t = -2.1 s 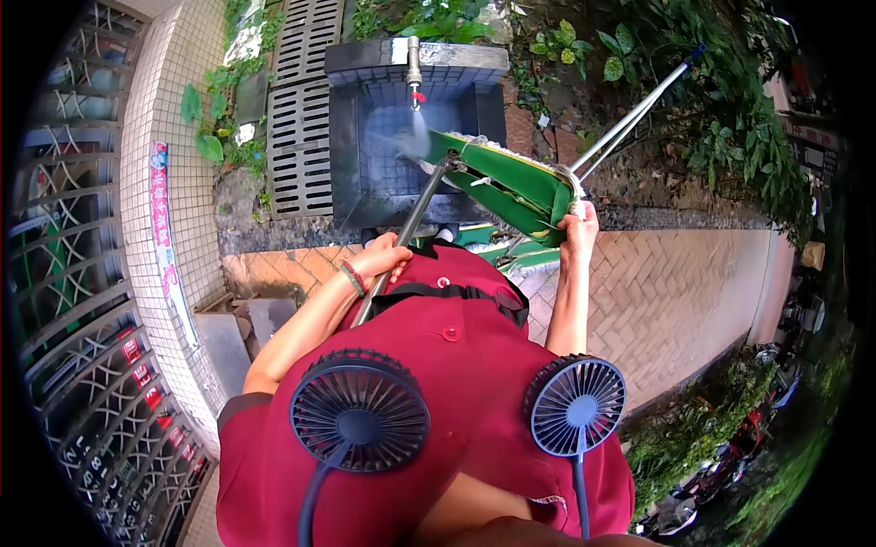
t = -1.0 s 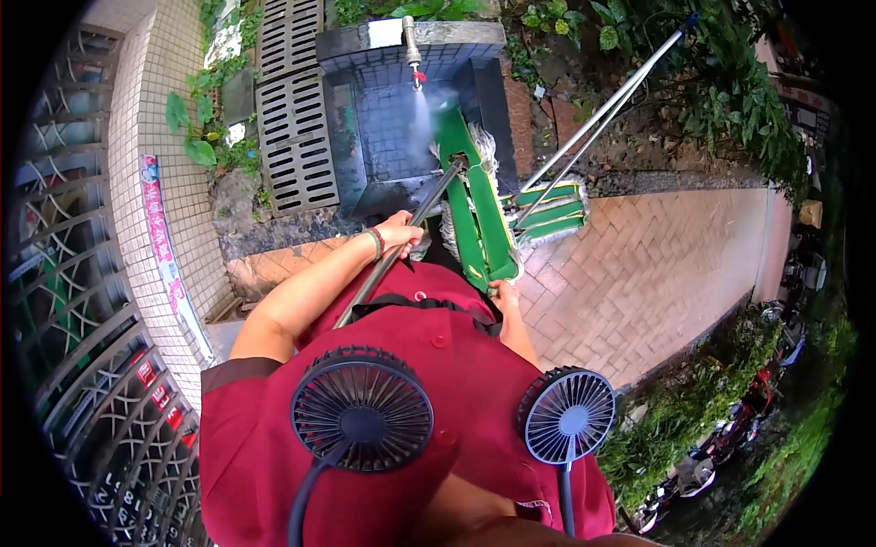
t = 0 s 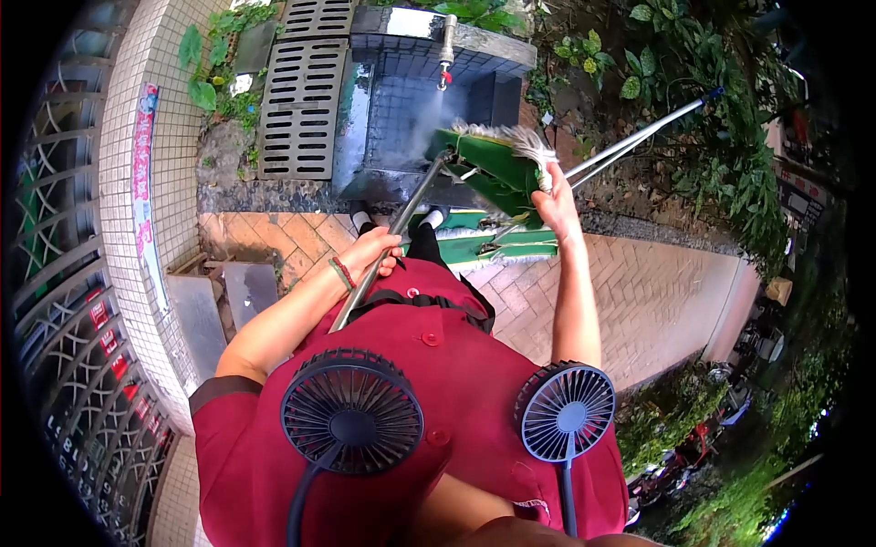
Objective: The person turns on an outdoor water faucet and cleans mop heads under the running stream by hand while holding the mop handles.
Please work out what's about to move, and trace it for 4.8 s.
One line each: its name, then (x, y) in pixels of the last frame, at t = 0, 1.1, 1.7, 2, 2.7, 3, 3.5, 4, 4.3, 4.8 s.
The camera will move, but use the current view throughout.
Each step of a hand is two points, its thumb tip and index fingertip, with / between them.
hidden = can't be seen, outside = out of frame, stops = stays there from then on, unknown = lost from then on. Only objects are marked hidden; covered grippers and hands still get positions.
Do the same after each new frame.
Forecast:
green flat mop with metal handle: (468, 167) (471, 143) (460, 204) (461, 188) (435, 129) (438, 107) (445, 122) (450, 163) (447, 173) (450, 195)
left hand: (399, 237)/(398, 238) (404, 239)/(413, 248) (400, 262)/(399, 267) (403, 248)/(397, 252) (398, 199)/(395, 203) (400, 192)/(401, 197) (402, 198)/(406, 203) (401, 218)/(401, 221) (388, 236)/(382, 237) (359, 259)/(358, 248)
right hand: (538, 192)/(539, 168) (564, 149)/(558, 136) (508, 273)/(505, 265) (501, 256)/(498, 247) (482, 156)/(467, 140) (491, 122)/(476, 110) (496, 142)/(480, 127) (474, 209)/(466, 194) (460, 225)/(450, 211) (456, 258)/(447, 246)

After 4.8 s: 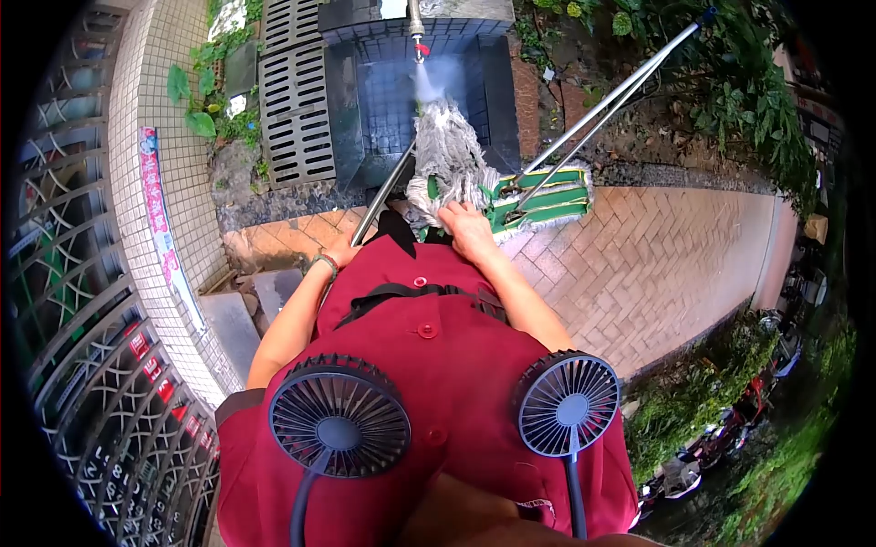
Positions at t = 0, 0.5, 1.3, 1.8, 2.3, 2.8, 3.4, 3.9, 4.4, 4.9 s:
green flat mop with metal handle: (442, 164) (435, 166) (417, 102) (384, 84) (361, 101) (410, 131) (423, 139) (362, 130) (349, 148) (346, 137)
left hand: (366, 246)/(363, 236) (362, 262)/(364, 255) (367, 216)/(369, 215) (366, 207)/(370, 205) (360, 211)/(360, 208) (349, 218)/(345, 210) (327, 248)/(327, 237) (337, 295)/(338, 290) (354, 224)/(350, 226) (318, 288)/(318, 284)
right hand: (457, 228)/(444, 217) (466, 215)/(452, 203) (438, 129)/(423, 119) (406, 82)/(392, 75) (373, 94)/(359, 88) (444, 168)/(431, 156) (492, 150)/(479, 137) (267, 189)/(271, 187) (360, 168)/(349, 156) (432, 160)/(418, 184)

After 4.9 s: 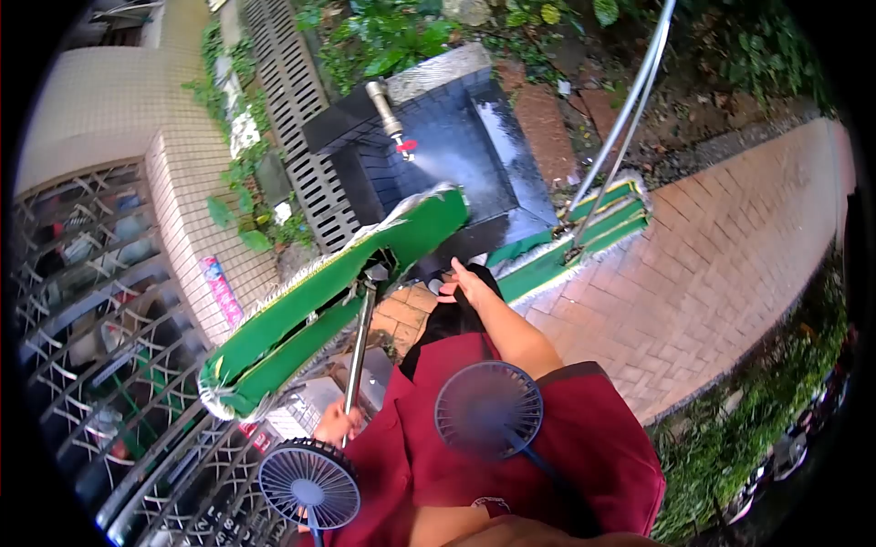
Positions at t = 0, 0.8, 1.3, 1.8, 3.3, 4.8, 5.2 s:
green flat mop with metal handle: (353, 284) (387, 186) (423, 219) (438, 244) (418, 255) (448, 223) (436, 228)
left hand: (359, 416)/(359, 413) (379, 386)/(375, 384) (406, 323)/(401, 329) (379, 346)/(383, 356) (368, 338)/(380, 340) (386, 320)/(397, 323) (373, 324)/(383, 325)
right hand: (452, 257)/(450, 276) (467, 83)/(462, 76) (447, 219)/(455, 195) (448, 215)/(442, 171) (396, 252)/(388, 240) (401, 233)/(393, 214) (385, 239)/(380, 221)

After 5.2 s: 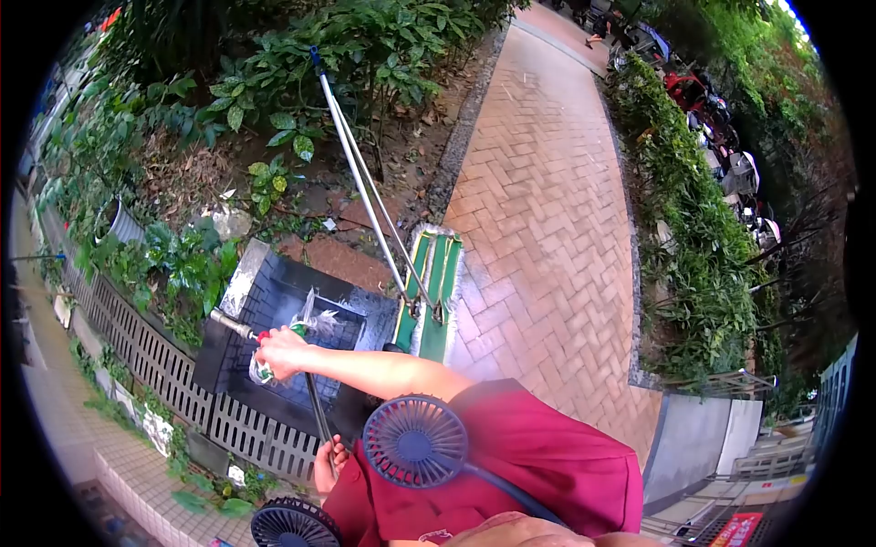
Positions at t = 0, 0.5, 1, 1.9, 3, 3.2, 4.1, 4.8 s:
green flat mop with metal handle: (301, 345) (316, 376) (328, 378) (319, 356) (315, 376) (323, 381) (318, 394) (274, 376)
left hand: (330, 443)/(337, 439) (337, 456)/(345, 454) (336, 442)/(344, 441) (333, 426)/(341, 427) (346, 455)/(354, 454) (353, 454)/(362, 454) (367, 456)/(369, 460) (335, 436)/(338, 435)
right hand: (278, 371)/(268, 363) (314, 411)/(300, 402) (325, 416)/(309, 407) (294, 390)/(281, 379) (324, 395)/(304, 389) (346, 402)/(325, 398) (353, 390)/(338, 396) (297, 350)/(286, 360)

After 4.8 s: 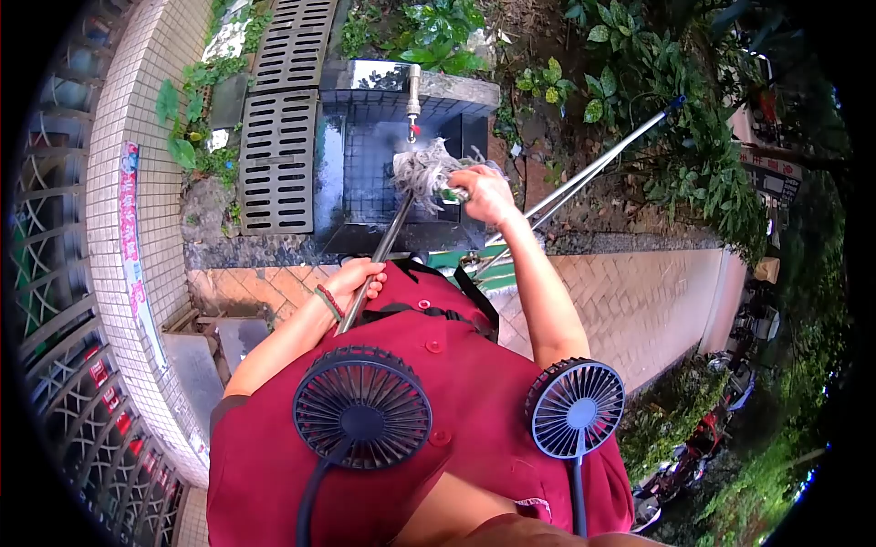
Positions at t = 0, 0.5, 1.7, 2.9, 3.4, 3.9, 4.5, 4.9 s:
green flat mop with metal handle: (427, 175) (424, 202) (418, 233) (382, 199) (367, 170) (380, 212) (411, 244) (414, 263)
left hand: (381, 265)/(383, 268) (378, 269)/(374, 270) (390, 289)/(383, 291) (372, 283)/(372, 286) (366, 272)/(369, 274) (371, 284)/(370, 290) (378, 290)/(378, 294) (377, 325)/(374, 331)
right hand: (470, 195)/(453, 184) (457, 247)/(440, 232) (434, 285)/(417, 266) (417, 217)/(394, 213) (403, 165)/(379, 157) (402, 235)/(386, 226) (417, 296)/(407, 279) (431, 304)/(416, 296)

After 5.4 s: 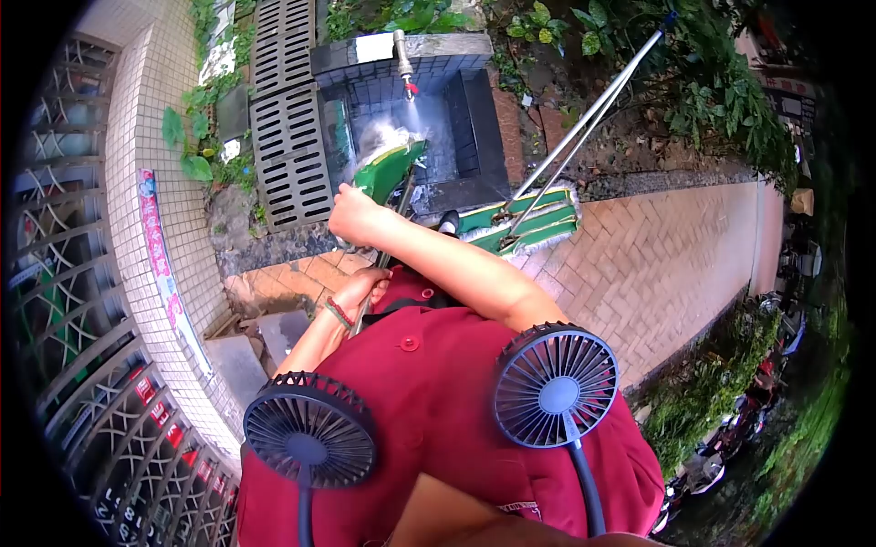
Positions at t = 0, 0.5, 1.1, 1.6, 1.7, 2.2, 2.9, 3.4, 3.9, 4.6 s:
green flat mop with metal handle: (386, 172) (389, 153) (392, 136) (390, 135) (388, 138) (379, 120) (393, 147) (392, 168) (386, 133) (409, 162)
left hand: (388, 272)/(385, 279) (383, 247)/(381, 251) (388, 218)/(382, 222) (382, 213)/(380, 214) (382, 213)/(377, 216) (387, 204)/(381, 206) (381, 223)/(376, 226) (376, 234)/(373, 237) (383, 219)/(378, 222) (390, 232)/(385, 233)
right hand: (352, 232)/(353, 229) (370, 204)/(373, 202) (392, 181)/(385, 176) (374, 183)/(370, 176) (370, 194)/(368, 187) (398, 119)/(380, 114) (388, 188)/(380, 182) (378, 227)/(377, 213) (372, 174)/(366, 168) (405, 215)/(396, 202)

